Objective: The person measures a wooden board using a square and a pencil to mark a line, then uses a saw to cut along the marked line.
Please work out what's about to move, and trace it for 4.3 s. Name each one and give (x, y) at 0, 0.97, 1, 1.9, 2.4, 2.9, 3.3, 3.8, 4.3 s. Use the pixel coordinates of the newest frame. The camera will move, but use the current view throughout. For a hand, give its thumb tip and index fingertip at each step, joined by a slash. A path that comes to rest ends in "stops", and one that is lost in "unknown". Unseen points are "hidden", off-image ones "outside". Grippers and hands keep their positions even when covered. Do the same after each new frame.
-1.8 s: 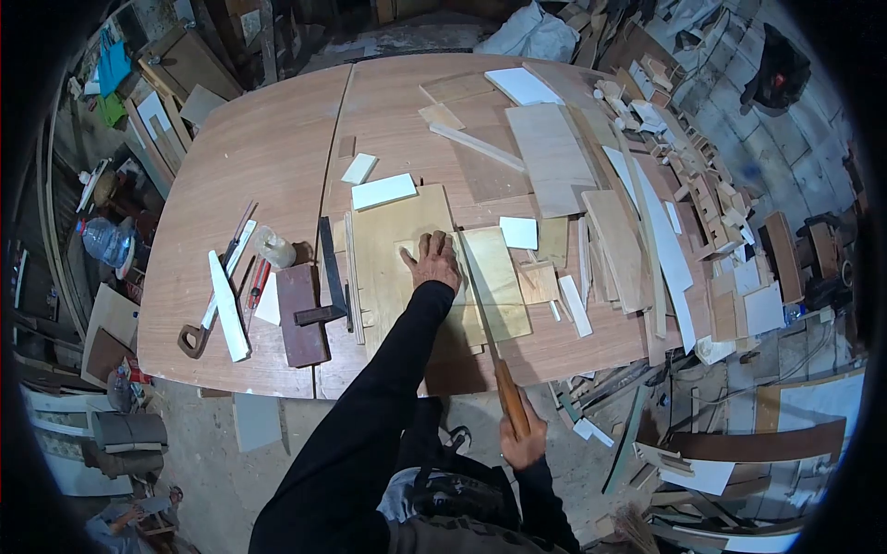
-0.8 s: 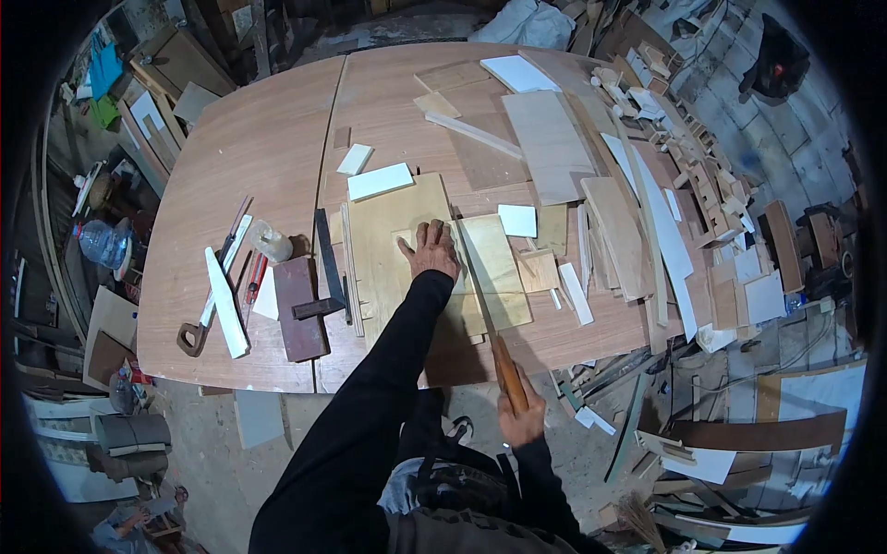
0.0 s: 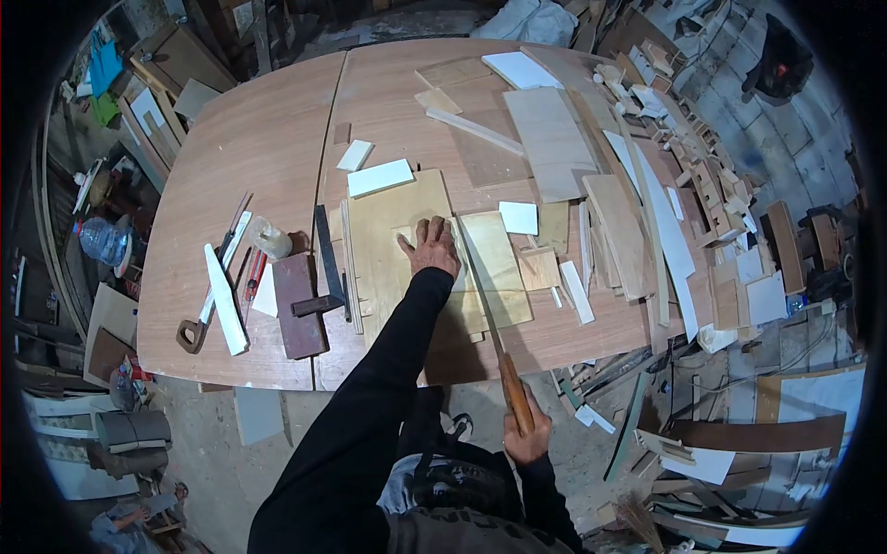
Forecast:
hand saw with wooden handle: (495, 332) (495, 326) (494, 325) (495, 319) (492, 322) (487, 306) (491, 322) (489, 307) (501, 330)
right hand: (510, 408)/(521, 371) (515, 405)/(522, 369) (512, 399)/(520, 363) (516, 395)/(522, 358) (510, 397)/(518, 360) (506, 382)/(514, 347) (509, 397)/(515, 362) (508, 385)/(515, 349) (520, 407)/(526, 371)

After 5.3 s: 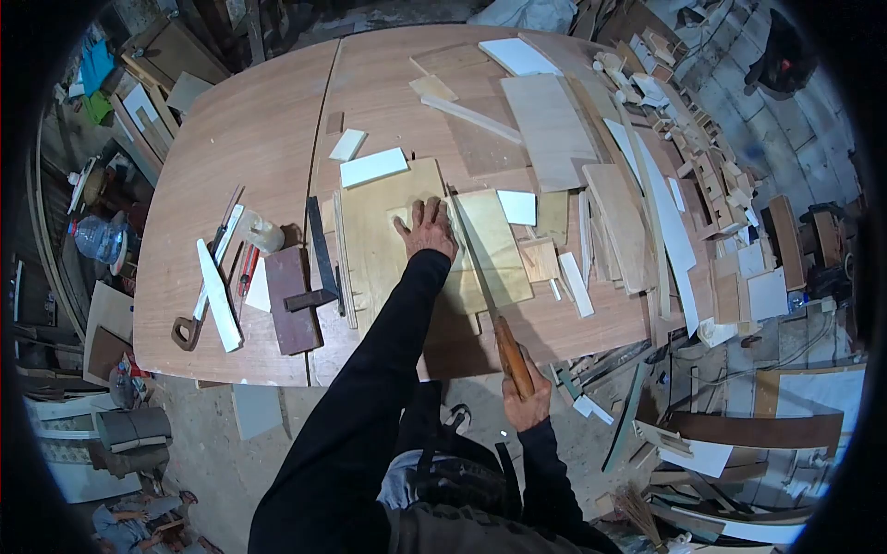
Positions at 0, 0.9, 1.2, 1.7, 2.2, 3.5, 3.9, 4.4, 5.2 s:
hand saw with wooden handle: (492, 301) (487, 294) (486, 293) (493, 314) (486, 297) (490, 321) (491, 321) (482, 292) (493, 319)
right hand: (515, 382)/(521, 346) (508, 379)/(516, 343) (510, 381)/(518, 346) (515, 391)/(520, 353) (508, 376)/(514, 339) (507, 404)/(515, 369) (505, 396)/(515, 363) (499, 375)/(509, 339) (508, 387)/(516, 353)

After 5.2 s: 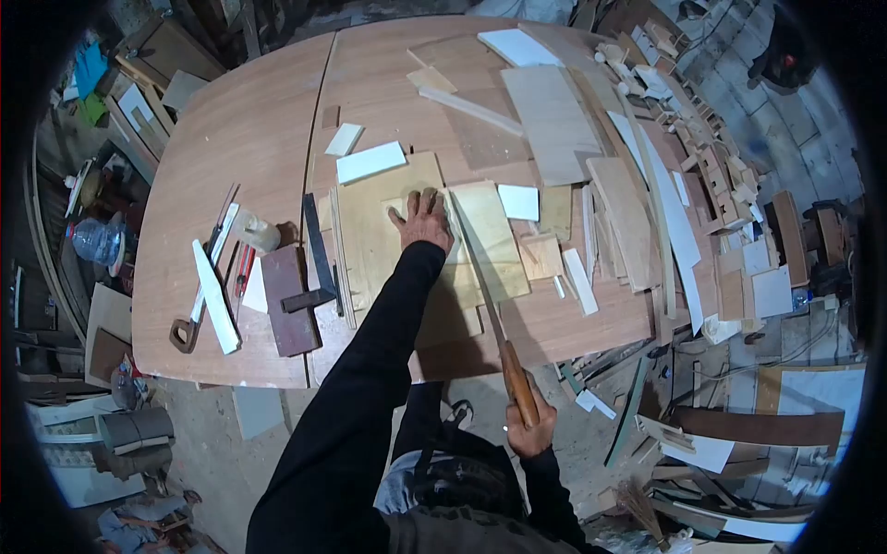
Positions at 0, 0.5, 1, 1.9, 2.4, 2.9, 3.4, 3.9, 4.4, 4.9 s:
hand saw with wooden handle: (496, 320) (484, 282) (496, 312) (482, 284) (482, 281) (493, 315) (484, 287) (494, 314) (486, 286) (485, 282)
right hand: (511, 390)/(520, 355) (505, 369)/(512, 333) (513, 386)/(521, 349) (502, 360)/(509, 322) (505, 362)/(512, 324) (511, 395)/(518, 358) (505, 377)/(511, 339) (511, 386)/(519, 350) (504, 374)/(515, 339) (503, 360)/(511, 324)

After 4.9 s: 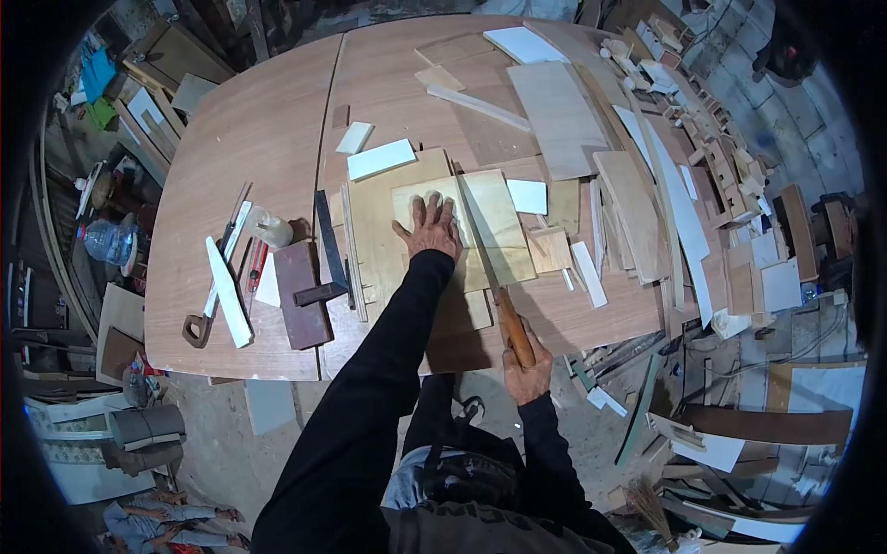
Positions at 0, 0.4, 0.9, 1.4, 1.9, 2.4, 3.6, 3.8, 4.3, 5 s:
hand saw with wooden handle: (493, 273) (493, 271) (495, 275) (492, 285) (496, 285) (497, 284) (504, 295) (502, 296) (500, 288) (490, 258)
left hand: (450, 224)/(448, 200) (448, 203)/(440, 180) (451, 195)/(445, 183) (447, 199)/(438, 185) (448, 200)/(439, 188) (451, 199)/(446, 188) (453, 190)/(443, 186) (454, 195)/(444, 188) (451, 194)/(444, 184) (448, 194)/(450, 184)
right hand: (512, 350)/(520, 315) (516, 349)/(523, 313) (511, 358)/(522, 324) (504, 366)/(515, 334) (511, 361)/(522, 330) (513, 364)/(527, 329) (521, 379)/(532, 345) (519, 379)/(529, 343) (515, 370)/(526, 336) (510, 345)/(519, 308)

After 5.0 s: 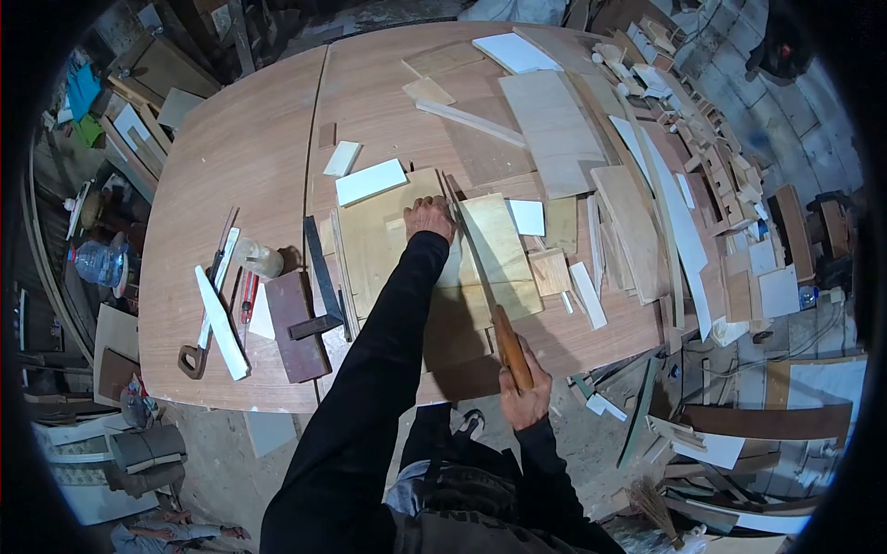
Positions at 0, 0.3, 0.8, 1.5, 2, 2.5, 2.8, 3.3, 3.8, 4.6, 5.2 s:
hand saw with wooden handle: (489, 291) (497, 317) (494, 297) (502, 322) (493, 292) (504, 334) (500, 322) (503, 324) (496, 307) (505, 334) (498, 316)
right hand: (512, 378)/(520, 342) (517, 399)/(526, 363) (514, 382)/(523, 344) (524, 404)/(533, 366) (512, 383)/(521, 346) (524, 413)/(530, 377) (519, 400)/(530, 365) (522, 404)/(529, 368) (519, 399)/(527, 362) (526, 409)/(534, 372) (520, 396)/(529, 357)

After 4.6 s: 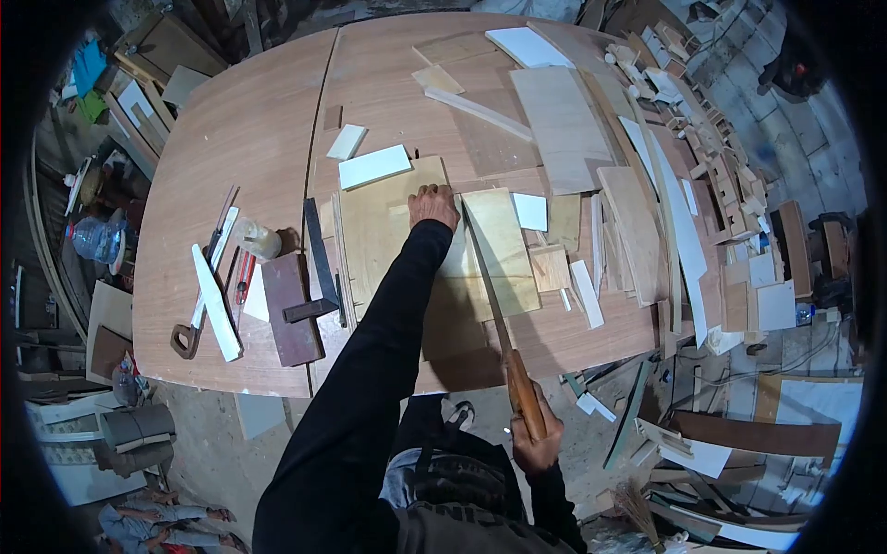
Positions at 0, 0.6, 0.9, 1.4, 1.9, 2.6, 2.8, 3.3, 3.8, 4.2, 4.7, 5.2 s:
hand saw with wooden handle: (503, 328) (497, 309) (492, 292) (503, 329) (491, 288) (492, 286) (502, 330) (494, 292) (502, 342) (500, 326) (498, 319) (502, 327)
right hand: (520, 404)/(529, 368) (514, 391)/(526, 353) (513, 378)/(521, 341) (517, 403)/(526, 368) (516, 387)/(522, 350) (513, 372)/(519, 336) (518, 408)/(526, 373) (512, 381)/(519, 347) (517, 416)/(525, 388) (515, 408)/(523, 378) (515, 400)/(524, 369) (519, 407)/(526, 377)

